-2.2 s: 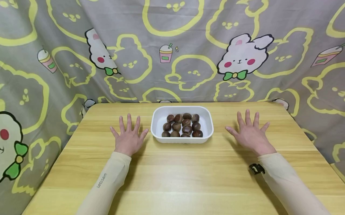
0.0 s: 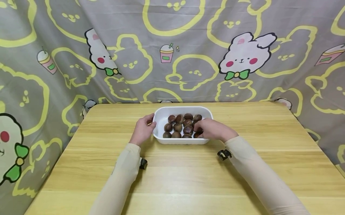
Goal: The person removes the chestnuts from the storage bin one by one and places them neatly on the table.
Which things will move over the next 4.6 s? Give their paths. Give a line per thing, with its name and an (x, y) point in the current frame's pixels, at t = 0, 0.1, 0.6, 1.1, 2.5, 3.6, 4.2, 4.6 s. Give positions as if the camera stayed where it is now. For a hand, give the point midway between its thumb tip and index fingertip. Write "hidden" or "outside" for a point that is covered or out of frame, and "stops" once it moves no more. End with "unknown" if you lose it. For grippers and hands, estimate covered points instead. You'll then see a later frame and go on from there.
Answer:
brown chestnut: (198, 135) (198, 135) (196, 132) (198, 125) (221, 121) stops
right hand: (197, 137) (197, 137) (195, 133) (199, 126) (221, 120) (213, 113) (196, 122) (194, 122)

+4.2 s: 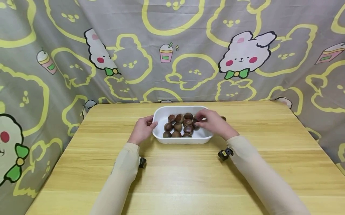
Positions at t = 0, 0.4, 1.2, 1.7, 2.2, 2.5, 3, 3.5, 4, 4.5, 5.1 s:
brown chestnut: (196, 125) (196, 125) (196, 125) (195, 125) (194, 122) (200, 118) (224, 112) (236, 117) (237, 122) stops
right hand: (196, 121) (194, 122) (194, 126) (194, 125) (194, 122) (201, 118) (223, 111) (235, 116) (237, 120) (236, 121) (233, 113)

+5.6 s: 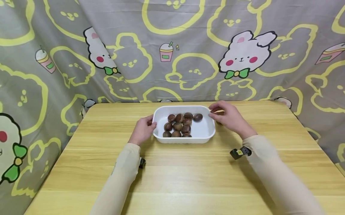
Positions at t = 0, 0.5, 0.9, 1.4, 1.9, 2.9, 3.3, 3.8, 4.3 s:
brown chestnut: (186, 129) (186, 129) (185, 129) (186, 129) (186, 129) (187, 124) (198, 117) (217, 115) (226, 123)
right hand: (210, 112) (188, 124) (185, 126) (185, 129) (184, 129) (185, 125) (198, 117) (217, 115) (226, 122)

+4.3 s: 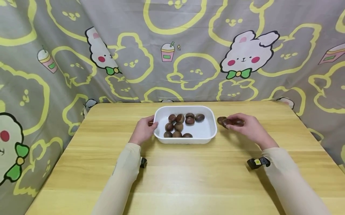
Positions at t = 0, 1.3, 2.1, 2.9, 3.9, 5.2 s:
brown chestnut: (227, 123) (222, 132) stops
right hand: (228, 123) (224, 132) (225, 129) (206, 122) (187, 131) (186, 137)

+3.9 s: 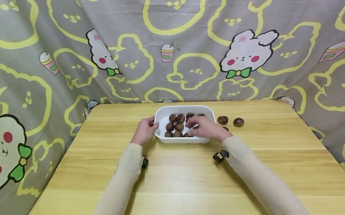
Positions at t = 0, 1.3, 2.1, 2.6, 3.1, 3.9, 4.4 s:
brown chestnut: (188, 135) (188, 135) (188, 131) (194, 125) (205, 124) (224, 122) (238, 128)
right hand: (187, 131) (187, 137) (188, 131) (193, 125) (205, 124) (225, 121) (238, 126)

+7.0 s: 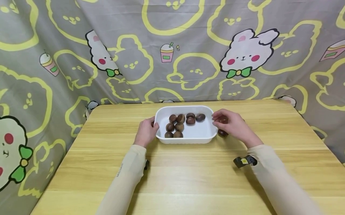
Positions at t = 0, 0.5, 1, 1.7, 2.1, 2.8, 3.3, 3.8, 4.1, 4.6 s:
brown chestnut: (178, 135) (178, 135) (178, 135) (178, 135) (179, 135) (179, 135) (180, 134) (182, 129) (186, 127) (207, 118)
right hand: (215, 119) (202, 121) (185, 128) (176, 133) (176, 135) (177, 136) (177, 134) (180, 129) (186, 127) (208, 116)

